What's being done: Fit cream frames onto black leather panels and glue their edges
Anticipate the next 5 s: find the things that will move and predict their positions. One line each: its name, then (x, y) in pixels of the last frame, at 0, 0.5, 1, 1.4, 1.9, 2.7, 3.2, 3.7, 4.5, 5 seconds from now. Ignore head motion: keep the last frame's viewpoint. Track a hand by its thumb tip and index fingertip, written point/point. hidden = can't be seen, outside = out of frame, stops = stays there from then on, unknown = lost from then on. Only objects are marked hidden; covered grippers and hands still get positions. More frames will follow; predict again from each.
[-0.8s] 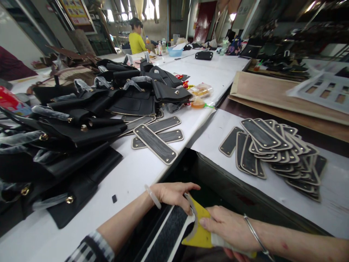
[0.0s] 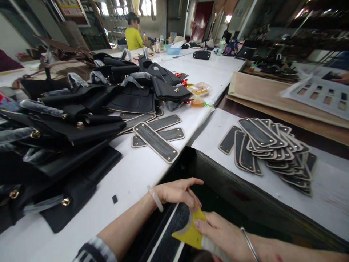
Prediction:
yellow notched scraper: (198, 234) (186, 241) (237, 241) (203, 198) (200, 201) (212, 202) (190, 186) (189, 187) (190, 192) (192, 199)
black handbag with cream-edged base panel: (171, 237) outside outside outside (166, 257) (172, 260) (175, 252) (176, 248) (177, 251) (173, 261)
left hand: (196, 214)/(205, 186) (207, 209)/(198, 190) (203, 217)/(199, 195) (183, 205)/(184, 193) (181, 206)/(186, 195) (181, 207)/(186, 205) (177, 207)/(167, 183) (178, 204)/(178, 185) (179, 205)/(183, 197) (179, 207)/(184, 208)
right hand: (195, 220)/(192, 234) (181, 225)/(183, 260) (232, 249)/(215, 256) (195, 199)/(187, 194) (193, 201)/(185, 193) (208, 204)/(218, 216) (173, 181)/(183, 177) (170, 188)/(179, 179) (171, 189)/(181, 183) (172, 191)/(184, 189)

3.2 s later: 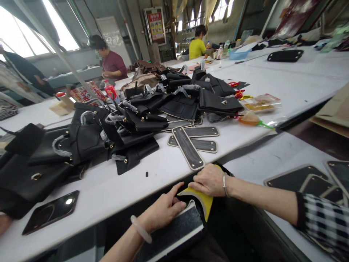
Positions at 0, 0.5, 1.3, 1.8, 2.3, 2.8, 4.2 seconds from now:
yellow notched scraper: (204, 198) (203, 199) (202, 203) (202, 211) (203, 226) (211, 199) (184, 199)
black handbag with cream-edged base panel: (172, 234) (173, 231) (173, 233) (169, 237) (161, 246) (166, 237) (156, 242)
left hand: (185, 205)/(184, 183) (186, 203)/(192, 190) (186, 204)/(193, 202) (186, 206)/(190, 210) (184, 204)/(191, 212) (186, 207)/(188, 217) (107, 260)/(126, 248)
right hand: (189, 184)/(201, 187) (184, 188)/(196, 187) (185, 189)/(197, 191) (186, 192)/(198, 198) (190, 205)/(201, 211) (202, 189)/(196, 195) (176, 205)/(177, 192)

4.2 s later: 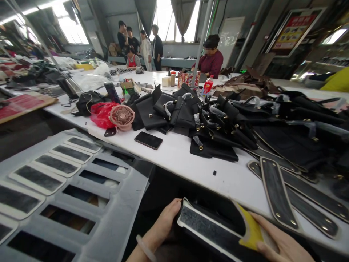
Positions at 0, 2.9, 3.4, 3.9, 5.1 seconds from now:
yellow notched scraper: (255, 233) (186, 195) (186, 197) (185, 198) (196, 212)
black handbag with cream-edged base panel: (213, 232) hidden hidden (202, 221) (219, 238)
right hand: (245, 228)/(242, 217) (170, 195)/(179, 190) (171, 194)/(181, 192) (172, 192)/(182, 192) (182, 193)/(193, 203)

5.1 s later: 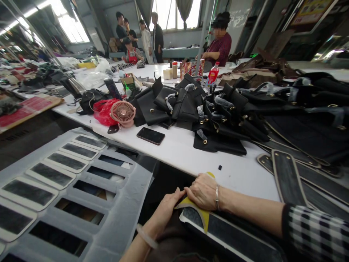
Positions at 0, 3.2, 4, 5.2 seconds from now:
yellow notched scraper: (200, 207) (184, 234) (190, 235) (215, 247)
black handbag with cream-edged base panel: (224, 235) (227, 231) (235, 233) (236, 240)
left hand: (182, 189)/(192, 195) (177, 178)/(186, 180) (194, 184)/(204, 197) (180, 184)/(192, 185)
right hand: (185, 188)/(197, 198) (182, 220)/(164, 224) (184, 220)/(166, 233) (210, 237)/(194, 261)

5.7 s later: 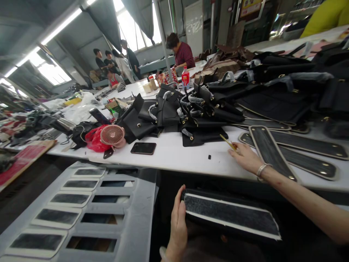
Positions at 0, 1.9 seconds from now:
black handbag with cream-edged base panel: (230, 215) (220, 213)
left hand: (181, 201)/(182, 187) (188, 187)/(192, 188)
right hand: (230, 149)/(231, 145) (253, 198)/(242, 195)

